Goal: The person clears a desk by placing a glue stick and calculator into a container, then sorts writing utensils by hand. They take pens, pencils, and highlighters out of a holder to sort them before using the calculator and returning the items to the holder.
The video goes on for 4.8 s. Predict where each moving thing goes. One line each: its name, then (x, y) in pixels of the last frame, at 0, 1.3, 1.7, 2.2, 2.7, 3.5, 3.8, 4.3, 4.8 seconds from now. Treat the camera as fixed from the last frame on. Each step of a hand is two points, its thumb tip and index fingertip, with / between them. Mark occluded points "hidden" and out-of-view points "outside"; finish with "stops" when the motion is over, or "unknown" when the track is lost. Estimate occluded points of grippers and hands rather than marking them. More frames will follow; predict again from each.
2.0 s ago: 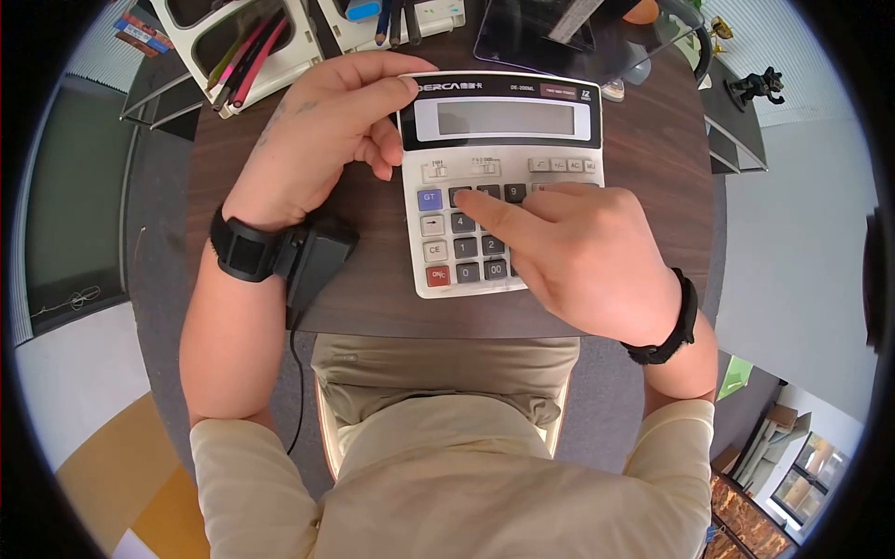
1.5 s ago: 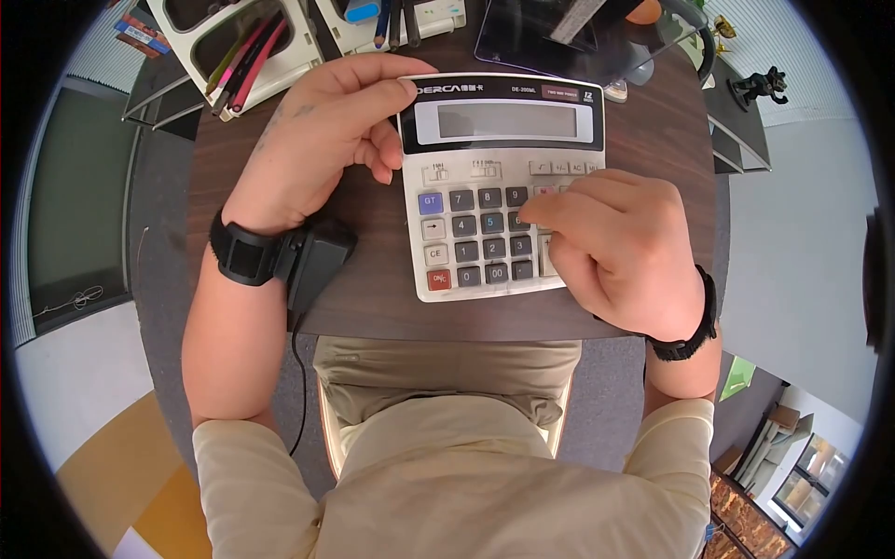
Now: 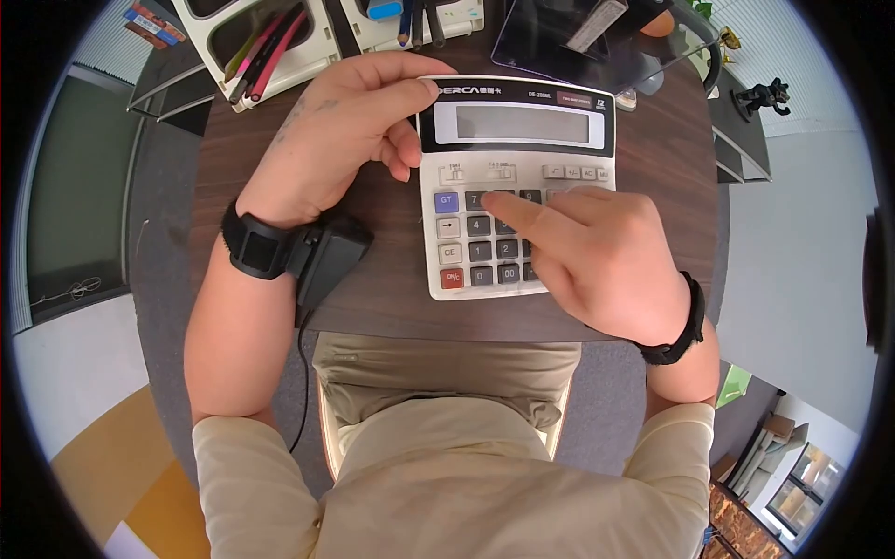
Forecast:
right hand: (547, 245)/(507, 206) (559, 240)/(540, 223) (564, 229)/(543, 212) (573, 238)/(520, 196) (555, 255)/(510, 236) (597, 210)/(555, 198) (581, 218)/(551, 214) (583, 206)/(570, 224) (573, 230)/(535, 241)

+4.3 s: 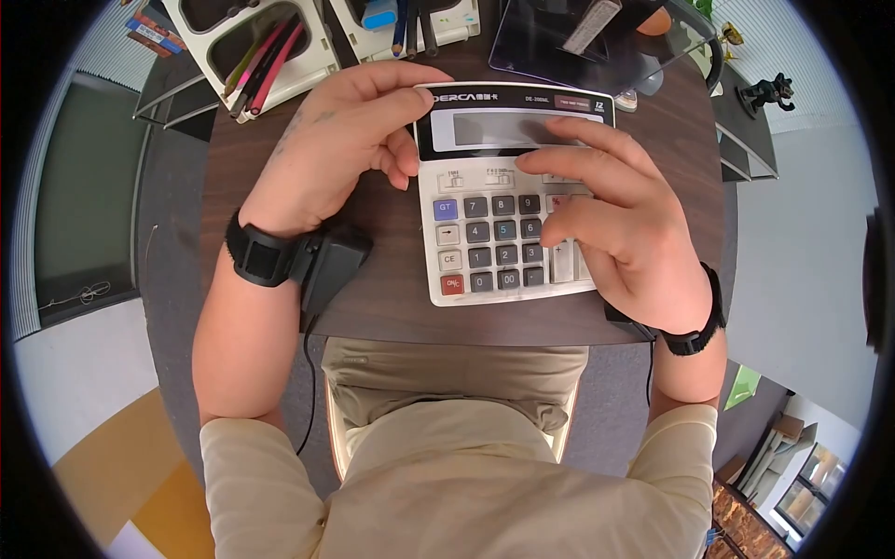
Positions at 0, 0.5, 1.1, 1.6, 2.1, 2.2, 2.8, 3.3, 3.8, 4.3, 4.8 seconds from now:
right hand: (582, 211)/(569, 229) (572, 235)/(534, 247) (559, 246)/(539, 253) (556, 240)/(534, 248) (571, 226)/(544, 236) (583, 222)/(554, 235) (580, 248)/(573, 249) (581, 272)/(573, 267) (586, 277)/(572, 271) (587, 256)/(580, 248) (574, 256)/(578, 252)

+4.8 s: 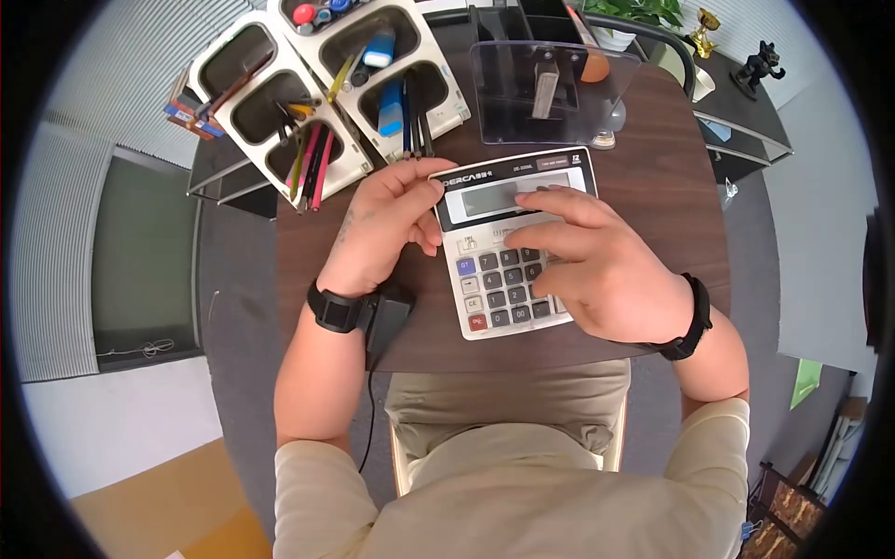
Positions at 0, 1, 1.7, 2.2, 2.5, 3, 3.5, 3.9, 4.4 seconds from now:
right hand: (565, 289)/(566, 286) (563, 268)/(528, 272) (568, 266)/(548, 278) (553, 279)/(515, 260) (521, 313)/(504, 258) (532, 308)/(502, 265) (561, 279)/(527, 283) (548, 315)/(525, 309) (576, 256)/(544, 254)

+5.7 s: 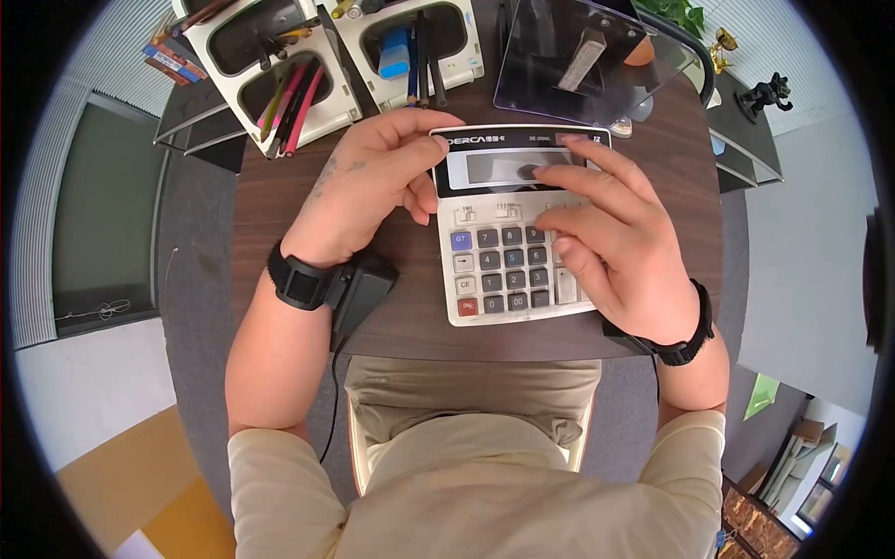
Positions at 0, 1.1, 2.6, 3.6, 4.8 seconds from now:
right hand: (577, 237)/(558, 227) (647, 149)/(640, 158) (617, 149)/(612, 163) (615, 143)/(605, 157) (629, 133)/(613, 154)

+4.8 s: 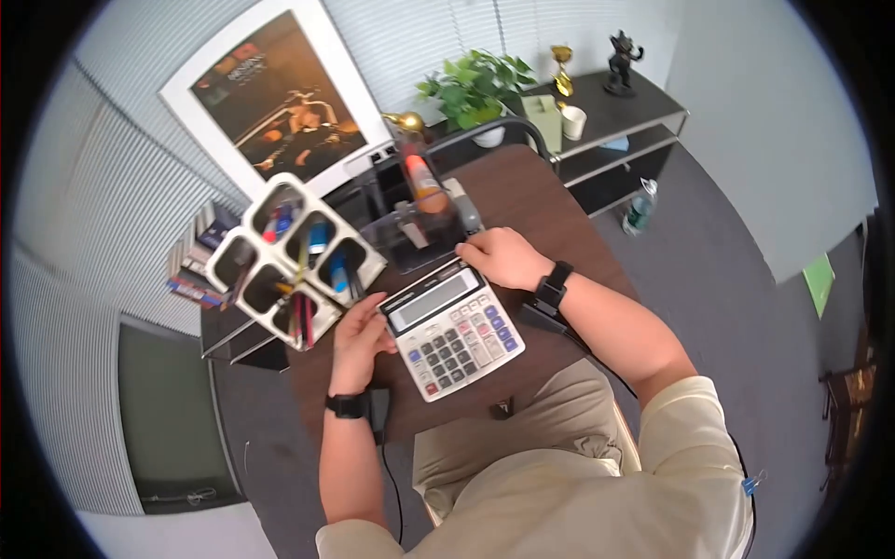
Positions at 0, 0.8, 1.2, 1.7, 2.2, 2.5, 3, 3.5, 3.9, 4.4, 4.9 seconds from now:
white desktop calculator: (452, 330) (448, 328) (448, 328) (448, 328) (448, 328) (448, 328) (448, 328) (448, 328) (450, 328) (449, 327) (480, 316)
left hand: (380, 317)/(382, 297) (381, 511)/(378, 497) (402, 519)/(382, 507) (362, 480)/(359, 470) (304, 381)/(315, 377) (295, 385)/(311, 380) (303, 377)/(313, 371) (373, 349)/(380, 337) (392, 319)/(397, 331) (392, 320)/(391, 333) (417, 307)/(416, 325)
right hand: (461, 249)/(472, 260) (664, 396)/(654, 390) (647, 418)/(648, 405) (620, 370)/(617, 370) (528, 211)/(521, 224) (521, 208)/(511, 217) (523, 199)/(513, 208) (508, 213)/(500, 219) (502, 217)/(495, 222) (497, 280)/(491, 274) (535, 296)/(520, 287)

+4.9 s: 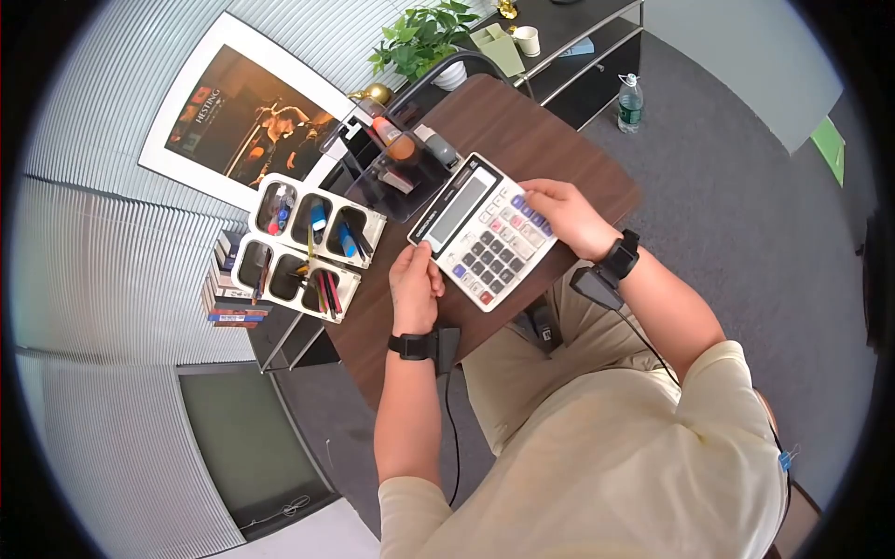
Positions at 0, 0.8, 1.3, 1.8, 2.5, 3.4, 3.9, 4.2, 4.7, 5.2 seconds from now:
white desktop calculator: (484, 232) (493, 114) (475, 114) stops
bunch of colored pencils and pink highlighter: (327, 292) (327, 292) (327, 292) (327, 292) (327, 292) (330, 281) (329, 286) (334, 305) (427, 304) (445, 258)
left hand: (423, 242)/(427, 259) (427, 298)/(432, 289) (425, 296)/(430, 286) (420, 298)/(422, 286) (302, 319)/(337, 301) (317, 287)/(337, 267) (323, 280)/(328, 278) (340, 302)/(347, 304) (432, 318)/(446, 322) (441, 278)/(460, 277)
right hand: (526, 196)/(511, 194) (529, 82)/(521, 88) (506, 104)/(509, 81) (517, 135)/(508, 84) (534, 128)/(531, 98) (538, 134)/(530, 114) (539, 135)/(530, 117) (540, 134)/(531, 118) (541, 137)/(531, 124) (476, 264)/(458, 227)

